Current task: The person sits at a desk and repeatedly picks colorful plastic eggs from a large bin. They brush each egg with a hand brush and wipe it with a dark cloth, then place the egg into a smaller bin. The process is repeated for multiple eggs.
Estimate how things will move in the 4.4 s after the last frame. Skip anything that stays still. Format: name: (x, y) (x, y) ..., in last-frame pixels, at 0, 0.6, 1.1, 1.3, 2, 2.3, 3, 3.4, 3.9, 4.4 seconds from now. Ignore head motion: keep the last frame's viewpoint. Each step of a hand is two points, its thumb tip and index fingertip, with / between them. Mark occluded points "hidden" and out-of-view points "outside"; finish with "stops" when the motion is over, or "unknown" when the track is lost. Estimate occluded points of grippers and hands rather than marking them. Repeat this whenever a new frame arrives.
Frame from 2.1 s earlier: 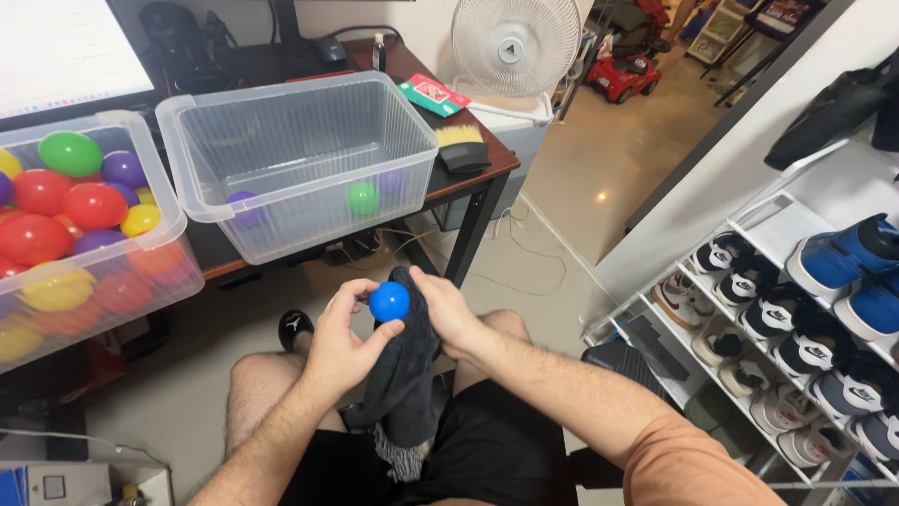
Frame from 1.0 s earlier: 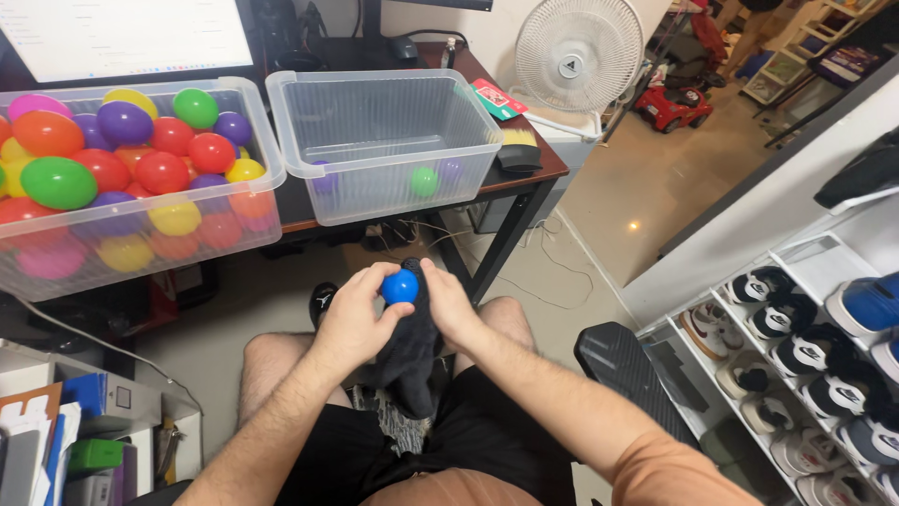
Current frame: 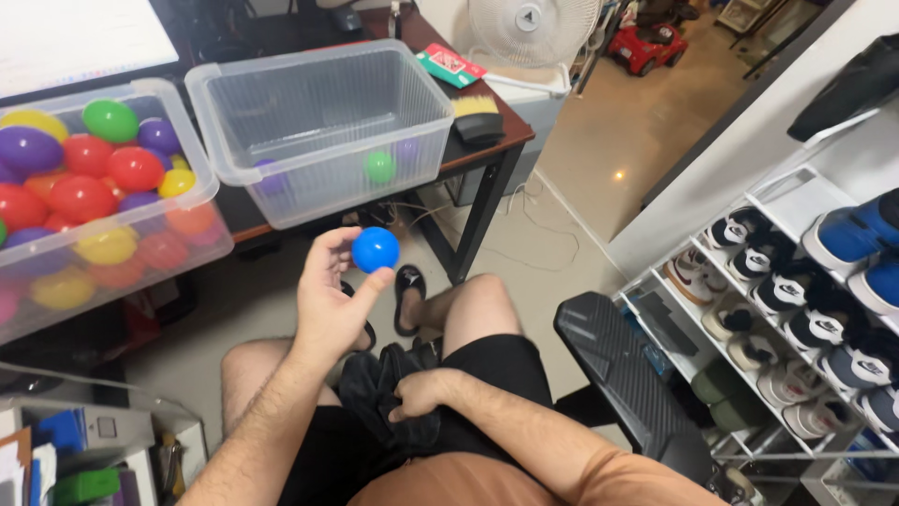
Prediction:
blue plastic ball: (375, 250) (442, 152) (455, 80) (470, 76) (354, 61) (353, 141) stops
black hand brush with yellow bristles: (476, 119) (492, 105) (519, 54) (519, 63) (519, 100) (482, 129) (541, 70) (432, 210) (412, 256) (427, 273)
red plastic ball: (135, 169) (135, 169) (135, 169) (135, 169) (135, 169) (135, 169) (157, 92) (356, 266) (363, 289) (365, 287)
left hand: (390, 273)/(359, 230) (437, 213)/(409, 176) (437, 171)/(424, 122) (455, 160)/(443, 111) (377, 105)/(348, 72) (324, 103)/(290, 96) (192, 120)/(131, 77) (370, 283)/(347, 246) (373, 304)/(357, 267) (375, 306)/(363, 271)
right hand: (390, 426)/(400, 402) (484, 128)/(523, 135) (518, 84)/(539, 76) (540, 91)/(545, 75) (535, 104)/(543, 104) (495, 132)/(510, 137) (546, 85)/(557, 90) (458, 206)/(461, 190) (423, 243)/(423, 230) (422, 269)/(435, 258)

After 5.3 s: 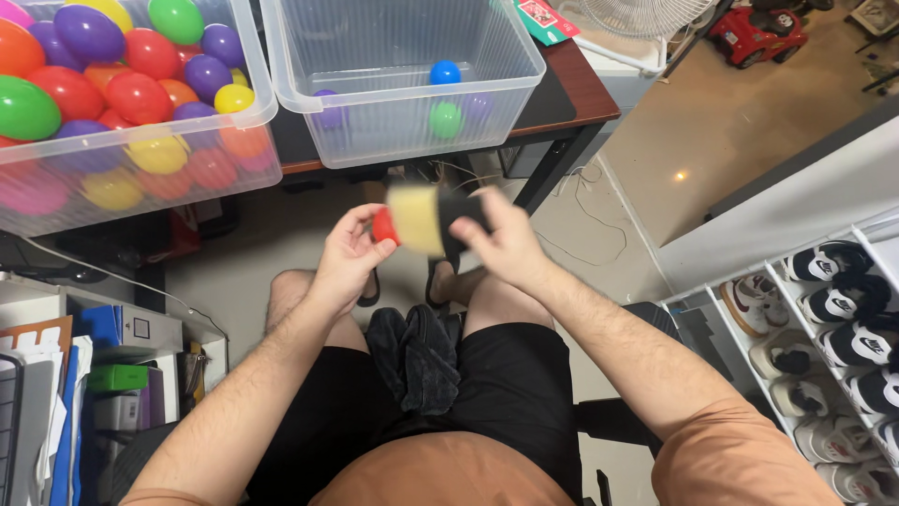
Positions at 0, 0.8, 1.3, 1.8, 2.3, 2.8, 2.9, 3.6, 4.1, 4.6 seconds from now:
black hand brush with yellow bristles: (438, 221) (447, 236) (437, 237) (460, 202) (454, 244) (447, 222) (461, 232) (466, 211) (439, 228) (454, 201)
red plastic ball: (389, 225) (383, 228) (388, 220) (390, 224) (398, 236) (403, 238) (407, 242) (400, 234) (390, 226) (396, 230)
left hand: (393, 244)/(383, 208) (389, 239)/(375, 208) (376, 229)/(384, 202) (372, 227)/(395, 214) (385, 233)/(407, 216) (395, 248)/(410, 223) (394, 245)/(410, 222) (381, 231)/(389, 202) (397, 239)/(387, 206) (404, 248)/(383, 218)
right hand: (456, 225)/(467, 206) (452, 236)/(473, 222) (447, 234)/(452, 213) (487, 199)/(481, 188) (464, 226)/(467, 213) (465, 212)/(467, 198) (472, 223)/(479, 213) (483, 198)/(486, 195) (455, 221)/(467, 213) (477, 196)/(477, 187)

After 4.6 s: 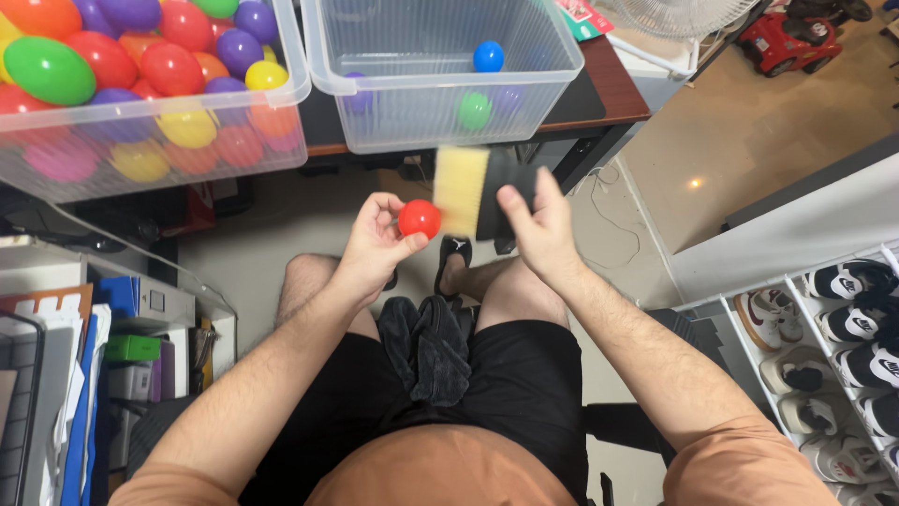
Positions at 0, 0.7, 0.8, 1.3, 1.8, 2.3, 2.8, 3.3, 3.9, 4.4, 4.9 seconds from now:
black hand brush with yellow bristles: (480, 193) (460, 218) (476, 214) (469, 211) (467, 216) (457, 221) (487, 217) (474, 225) (621, 104) (584, 94) (584, 94)
red plastic ball: (419, 219) (410, 215) (419, 220) (420, 217) (405, 213) (416, 223) (430, 231) (431, 237) (411, 217) (409, 213) (404, 208)
left hand: (425, 238)/(405, 207) (422, 232)/(405, 205) (418, 228)/(415, 202) (410, 221)/(417, 200) (416, 230)/(396, 195) (423, 242)/(418, 197) (427, 247)/(428, 210) (428, 254)/(431, 213) (410, 229)/(405, 193) (407, 221)/(403, 191) (394, 206)/(402, 194)
right hand: (505, 189)/(504, 180) (480, 224)/(492, 203) (485, 211)/(502, 200) (484, 208)/(499, 195) (484, 221)/(496, 208) (477, 218)/(487, 197) (496, 210)/(509, 195) (490, 220)/(505, 211) (628, 116)/(632, 119) (606, 85)/(584, 112) (430, 297)/(444, 285)

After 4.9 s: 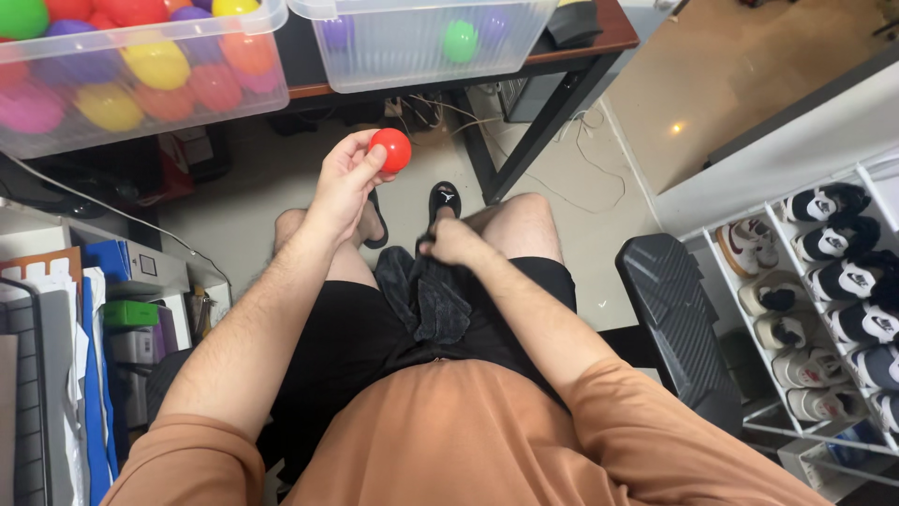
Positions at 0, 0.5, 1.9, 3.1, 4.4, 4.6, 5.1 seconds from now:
dark cloth: (426, 292) (445, 203) (458, 189) (456, 208) (456, 210) (465, 216) (459, 205)
red plastic ball: (389, 150) (383, 144) (430, 166) (448, 189) (445, 194) (454, 188) (437, 194)
left hand: (379, 148)/(386, 136) (372, 143)/(383, 121) (441, 194)/(423, 139) (461, 218)/(445, 161) (455, 217)/(437, 174) (463, 215)/(446, 165) (457, 214)/(435, 192)
right hand: (421, 250)/(434, 239) (466, 182)/(461, 165) (514, 140)/(466, 140) (476, 154)/(437, 167) (469, 158)/(442, 168) (477, 151)/(450, 162) (459, 170)/(453, 177)

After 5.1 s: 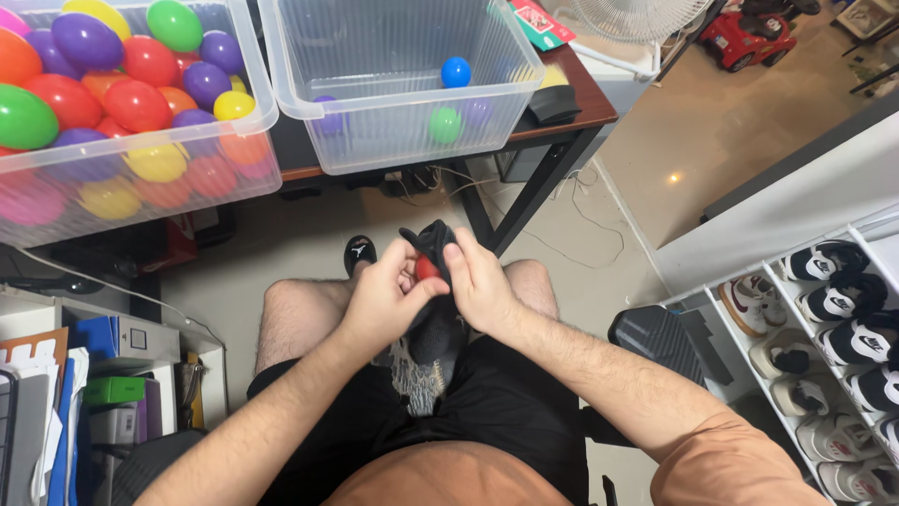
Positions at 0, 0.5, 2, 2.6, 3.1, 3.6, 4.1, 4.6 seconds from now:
dark cloth: (438, 306) (443, 328) (443, 316) (443, 304) (443, 316) (445, 315) (443, 318) (448, 298)
left hand: (448, 286)/(427, 264) (443, 301)/(426, 265) (448, 296)/(428, 259) (448, 288)/(439, 261) (443, 298)/(426, 253) (446, 307)/(433, 250) (449, 300)/(432, 252) (443, 292)/(426, 249)
right hand: (449, 245)/(444, 249) (457, 238)/(430, 248) (467, 230)/(440, 237) (460, 241)/(459, 246) (460, 229)/(435, 240) (460, 232)/(437, 237) (460, 239)/(429, 248) (496, 218)/(462, 223)

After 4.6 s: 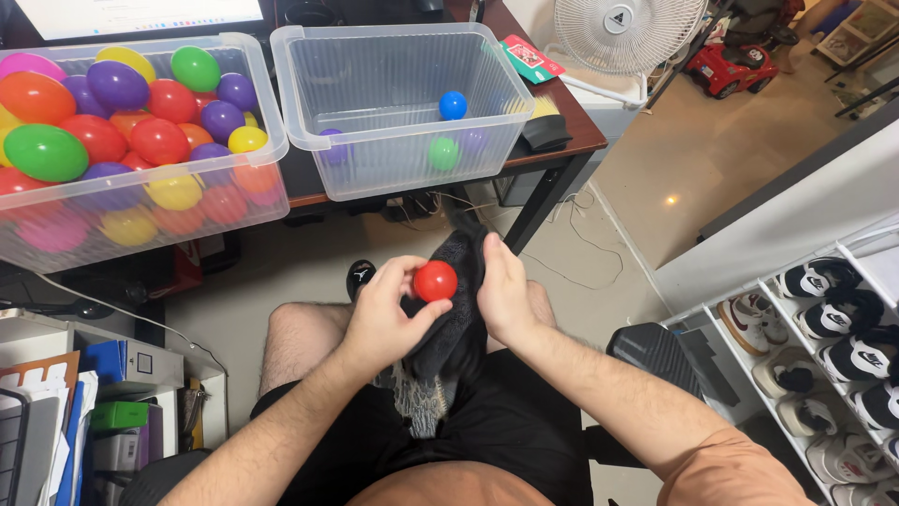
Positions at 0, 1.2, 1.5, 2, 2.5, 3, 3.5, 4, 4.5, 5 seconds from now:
dark cloth: (449, 312) (447, 310) (439, 330) (440, 322) (440, 306) (446, 314) (449, 308) (439, 336) (434, 340) (421, 340)
red plastic ball: (434, 281) (440, 281) (430, 277) (438, 275) (432, 272) (440, 271) (440, 284) (443, 284) (380, 103) (423, 92)
left hand: (445, 306)/(428, 266) (448, 309)/(435, 267) (431, 303)/(430, 262) (444, 297)/(436, 251) (437, 284)/(432, 265) (441, 297)/(430, 260) (434, 287)/(444, 271) (440, 309)/(436, 263) (394, 116)/(363, 90) (234, 36)/(185, 19)
right hand: (494, 234)/(462, 240) (473, 239)/(449, 252) (440, 272)/(439, 258) (467, 242)/(443, 255) (449, 263)/(451, 252) (483, 246)/(442, 254) (468, 274)/(452, 254) (470, 236)/(448, 255) (428, 262)/(421, 286) (437, 277)/(406, 306)

